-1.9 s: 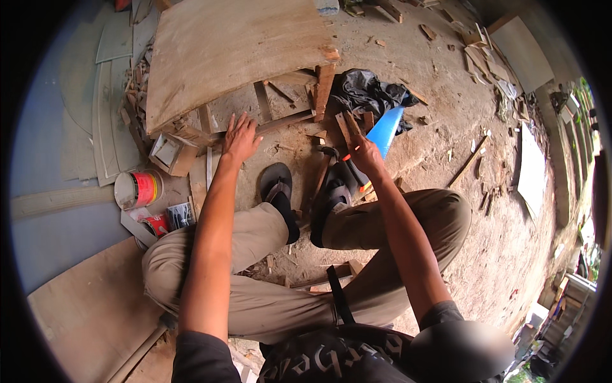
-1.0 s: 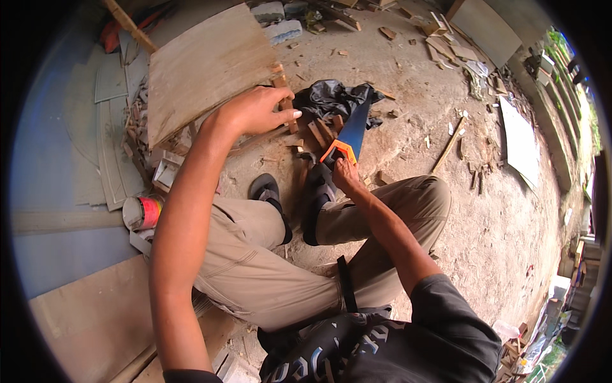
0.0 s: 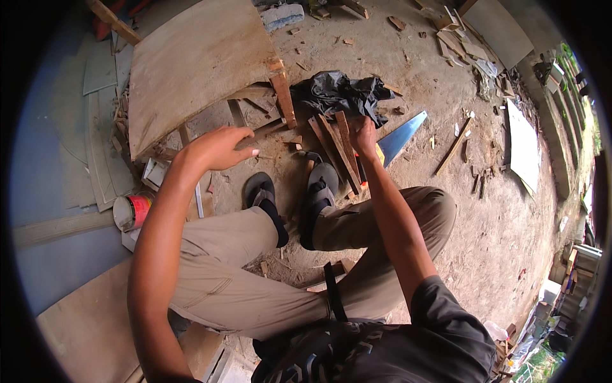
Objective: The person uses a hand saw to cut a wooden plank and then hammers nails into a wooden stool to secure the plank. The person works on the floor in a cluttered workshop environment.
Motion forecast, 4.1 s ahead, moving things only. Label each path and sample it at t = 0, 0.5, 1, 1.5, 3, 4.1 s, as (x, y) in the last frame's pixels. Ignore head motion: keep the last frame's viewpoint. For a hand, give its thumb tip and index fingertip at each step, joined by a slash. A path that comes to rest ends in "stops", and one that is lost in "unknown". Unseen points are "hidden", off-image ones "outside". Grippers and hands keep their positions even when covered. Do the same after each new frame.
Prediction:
small metal nail: hidden hidden hidden hidden (303, 111) (230, 175)
left hand: (255, 152)/(250, 135) (228, 172)/(226, 163) (224, 170)/(223, 161) (235, 180)/(233, 166) (236, 140)/(235, 126) (234, 173)/(233, 173)
right hand: (353, 123)/(361, 118) (361, 99)/(358, 95) (358, 102)/(360, 103) (365, 102)/(364, 102) (308, 108)/(304, 123) (298, 184)/(311, 185)

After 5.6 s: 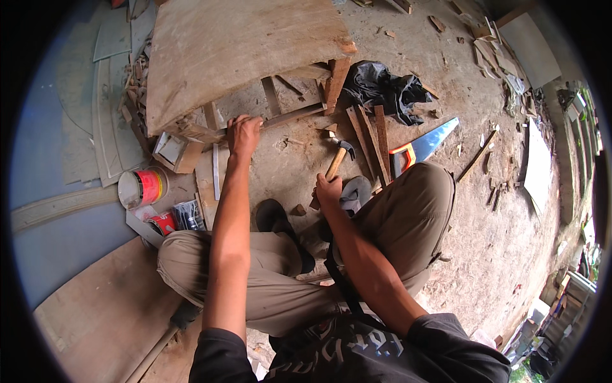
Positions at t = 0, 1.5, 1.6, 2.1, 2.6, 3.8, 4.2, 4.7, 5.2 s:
claw hammer with wooden handle: (335, 165) (272, 136) (271, 133) (273, 135) (274, 135) (271, 134) (278, 135) (274, 140) (270, 137)
left hand: (261, 122)/(260, 118) (262, 124)/(259, 124) (262, 123)/(259, 123) (262, 123)/(259, 124) (262, 124)/(261, 124) (258, 132)/(251, 131) (254, 131)/(252, 126) (251, 132)/(249, 122) (257, 128)/(255, 120)
right hand: (318, 173)/(326, 179) (285, 162)/(291, 155) (285, 159)/(291, 152) (285, 160)/(291, 154) (287, 159)/(294, 154) (284, 158)/(289, 152) (290, 157)/(296, 154) (288, 158)/(293, 158) (286, 161)/(292, 151)

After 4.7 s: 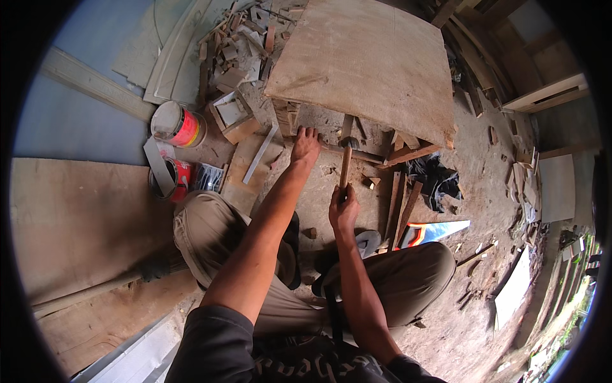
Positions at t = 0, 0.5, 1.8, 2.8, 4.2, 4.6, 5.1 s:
left hand: (313, 144)/(316, 135) (320, 144)/(321, 136) (319, 146)/(321, 138) (326, 146)/(328, 140) (315, 145)/(318, 138) (318, 145)/(320, 139) (310, 145)/(312, 137)

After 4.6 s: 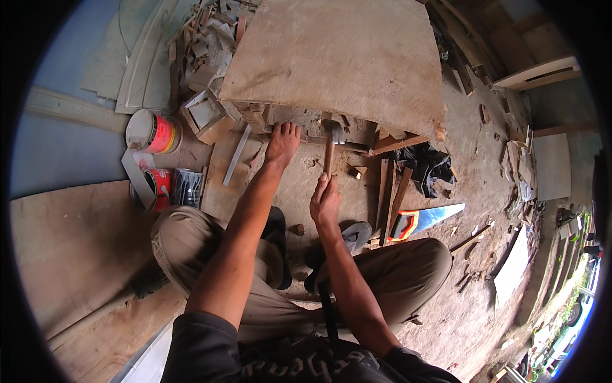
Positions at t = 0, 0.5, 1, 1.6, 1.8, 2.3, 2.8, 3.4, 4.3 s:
claw hammer with wooden handle: (329, 153) (320, 154) (322, 160) (331, 156) (313, 159) (326, 158) (322, 156) (325, 156) (347, 196)
left hand: (291, 138)/(292, 131) (282, 139)/(283, 131) (290, 138)/(290, 130) (301, 138)/(304, 129) (284, 139)/(286, 131) (294, 139)/(296, 129) (293, 138)/(295, 129) (287, 153)/(298, 130) (364, 124)/(385, 66)
right hand: (322, 177)/(323, 183) (312, 176)/(314, 181) (314, 179)/(318, 184) (325, 178)/(329, 184) (308, 180)/(312, 186) (320, 179)/(325, 185) (318, 180)/(317, 188) (322, 176)/(322, 186) (343, 207)/(353, 210)

